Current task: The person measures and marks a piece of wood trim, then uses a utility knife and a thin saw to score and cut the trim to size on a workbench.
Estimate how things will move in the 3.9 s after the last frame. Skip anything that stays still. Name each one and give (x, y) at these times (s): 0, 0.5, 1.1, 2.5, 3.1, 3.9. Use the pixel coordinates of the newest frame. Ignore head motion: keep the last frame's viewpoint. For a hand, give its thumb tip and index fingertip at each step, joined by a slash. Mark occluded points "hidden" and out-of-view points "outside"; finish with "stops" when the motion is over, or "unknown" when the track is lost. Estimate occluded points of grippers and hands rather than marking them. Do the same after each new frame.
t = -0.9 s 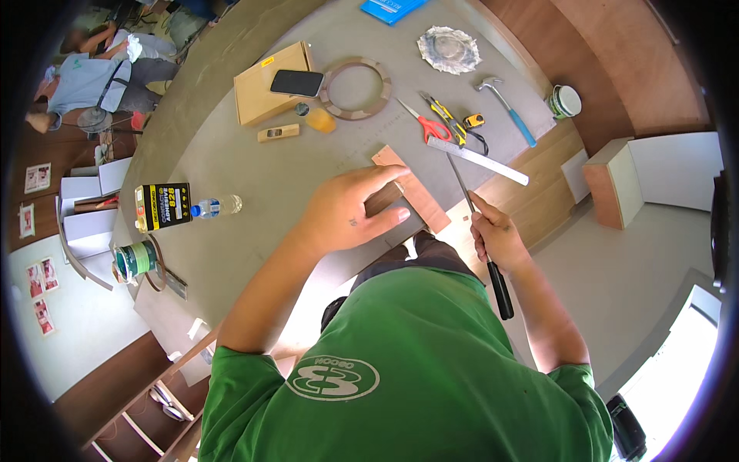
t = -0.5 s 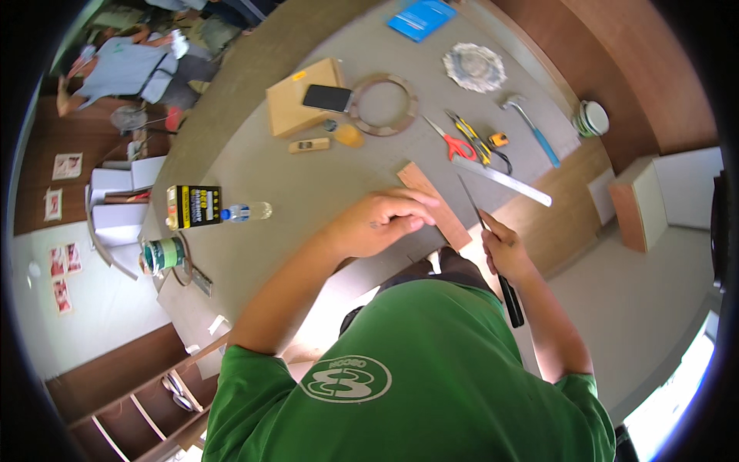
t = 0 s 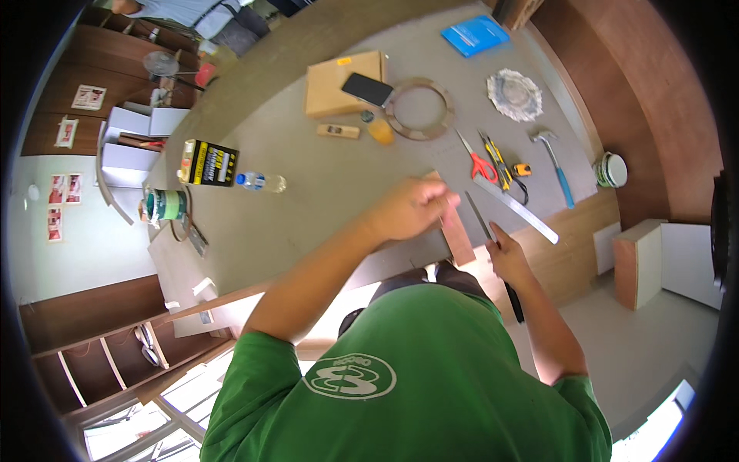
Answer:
thin saw with black handle: (495, 251) (478, 199) stops
long brown wood trim strip: (296, 281) (296, 281) (296, 281) (296, 281) (273, 268) (244, 294)
left hand: (454, 202)/(446, 213) (422, 167)/(421, 179) (402, 161)/(411, 153) (408, 163)/(407, 180) (440, 169)/(424, 161) (315, 328)/(281, 315)
right hand: (488, 244)/(489, 226) (481, 220)/(480, 193) (451, 212)/(448, 206) (475, 243)/(476, 233) (432, 232)/(430, 196) (448, 223)/(444, 205)

